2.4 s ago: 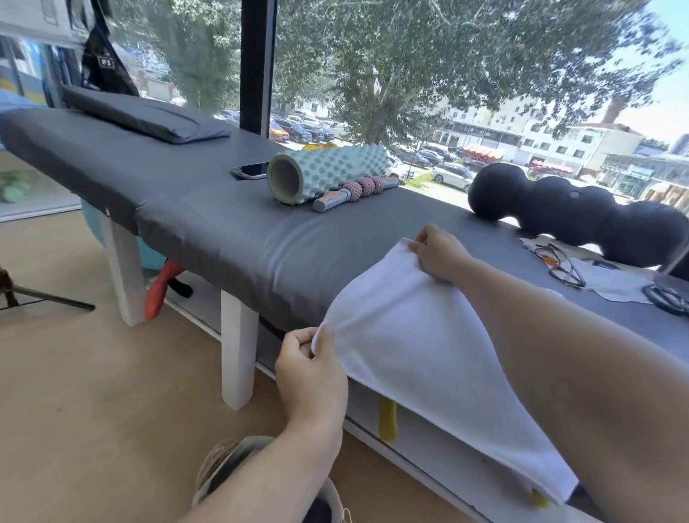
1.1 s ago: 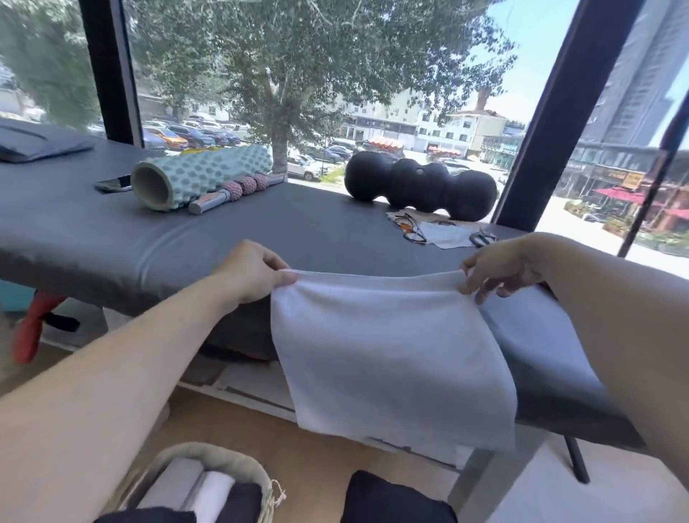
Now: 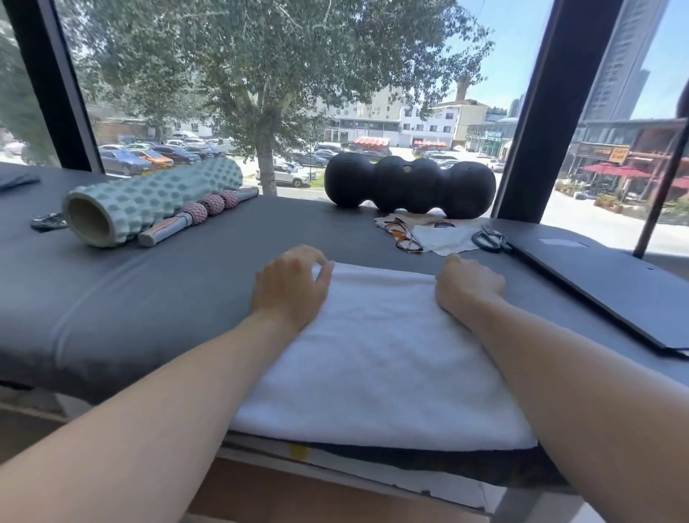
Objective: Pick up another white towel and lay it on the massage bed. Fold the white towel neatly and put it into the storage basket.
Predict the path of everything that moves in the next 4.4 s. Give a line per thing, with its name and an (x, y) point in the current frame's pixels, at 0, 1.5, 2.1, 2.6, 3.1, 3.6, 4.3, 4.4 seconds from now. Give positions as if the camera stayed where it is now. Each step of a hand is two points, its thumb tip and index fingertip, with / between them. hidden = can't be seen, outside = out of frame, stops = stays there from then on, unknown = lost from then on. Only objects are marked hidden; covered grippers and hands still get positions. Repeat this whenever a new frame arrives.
white towel: (382, 350) (372, 345) (372, 345) (384, 363) (392, 323) (391, 322) (392, 329) (393, 330)
left hand: (325, 262)/(323, 268) (371, 378)/(370, 325) (275, 419)/(298, 361) (228, 381)/(226, 398) (268, 255)/(259, 287) (298, 278)/(293, 290) (315, 299)/(287, 303) (315, 303)/(297, 303)
right hand: (456, 281)/(455, 270) (412, 336)/(410, 307) (437, 450)/(425, 363) (548, 385)/(545, 414) (502, 291)/(497, 315) (491, 293)/(496, 319) (458, 315)/(507, 332) (458, 322)/(497, 327)

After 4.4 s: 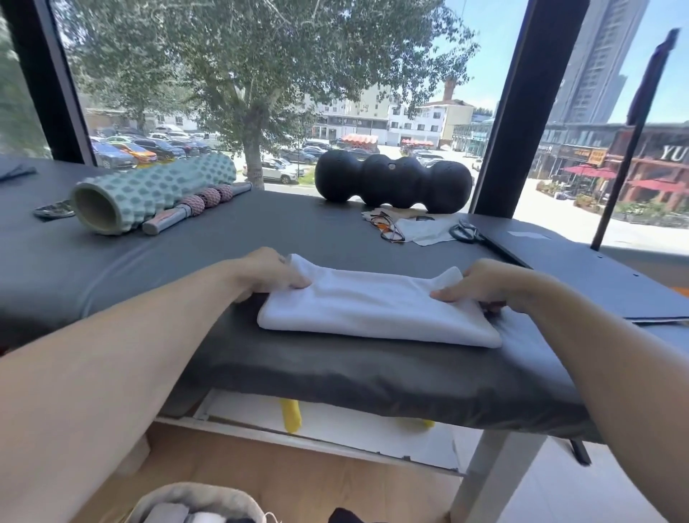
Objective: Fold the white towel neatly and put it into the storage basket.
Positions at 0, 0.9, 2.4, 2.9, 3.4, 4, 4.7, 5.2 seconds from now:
white towel: (377, 306) (359, 299) (371, 295) (379, 301) (341, 286) (340, 293) (338, 320) (338, 320)
left hand: (309, 283)/(293, 284) (283, 264)/(302, 261) (378, 293)/(364, 270) (352, 273)/(349, 262) (311, 262)/(293, 253) (294, 269)/(289, 259) (319, 285)/(313, 262) (320, 293)/(309, 268)
right hand: (432, 299)/(464, 302) (439, 251)/(405, 261) (406, 299)/(454, 302) (407, 243)/(406, 231) (312, 311)/(308, 307) (278, 327)/(288, 337) (335, 283)/(332, 265) (337, 290)/(334, 273)

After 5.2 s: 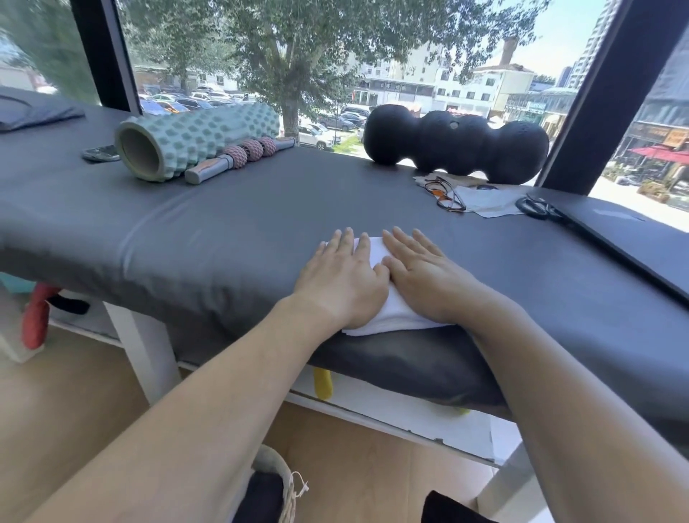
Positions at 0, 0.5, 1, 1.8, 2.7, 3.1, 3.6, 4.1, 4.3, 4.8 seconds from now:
white towel: (392, 291) (392, 291) (392, 291) (400, 268) (381, 262) (384, 260) (385, 286) (381, 296) (371, 270) (373, 270)
left hand: (373, 258)/(360, 229) (372, 261)/(352, 233) (372, 260)/(352, 232) (373, 258)/(353, 224) (362, 230)/(363, 233) (340, 259)/(353, 232) (305, 275)/(358, 281) (351, 312)/(362, 230) (348, 292)/(360, 226) (353, 254)/(342, 245)
right hand: (392, 257)/(387, 238) (386, 257)/(381, 233) (389, 258)/(383, 230) (404, 267)/(434, 253) (415, 233)/(411, 226) (413, 259)/(407, 234) (447, 295)/(422, 299) (392, 322)/(397, 245) (387, 298)/(382, 239) (391, 274)/(408, 232)

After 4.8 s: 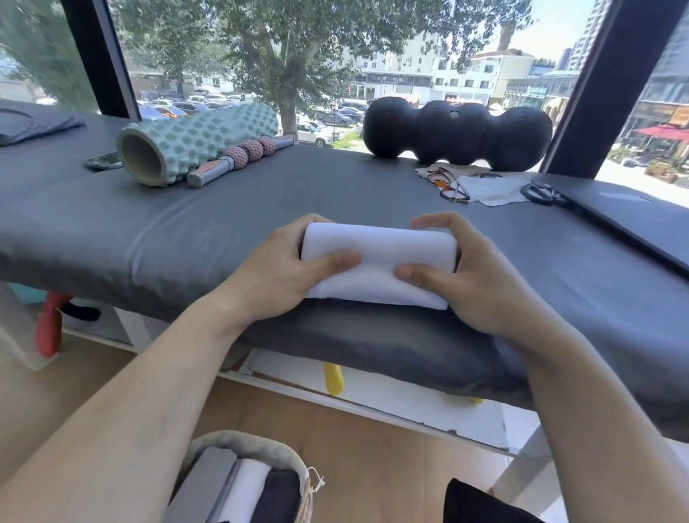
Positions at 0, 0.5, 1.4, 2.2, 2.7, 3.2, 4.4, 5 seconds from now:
white towel: (379, 264) (386, 260) (378, 257) (157, 457) (200, 465) (232, 511) (229, 517) (233, 521)
left hand: (359, 250)/(347, 241) (369, 237)/(371, 215) (365, 254)/(348, 231) (166, 463)/(187, 419) (172, 472)/(168, 424) (179, 468)/(177, 442) (184, 461)/(183, 436) (183, 462)/(183, 437)
right hand: (398, 267)/(413, 225) (403, 237)/(397, 213) (394, 246)/(425, 214) (130, 449)/(155, 358) (189, 446)/(218, 425) (232, 479)/(251, 478) (216, 497)/(239, 443) outside/(248, 458)

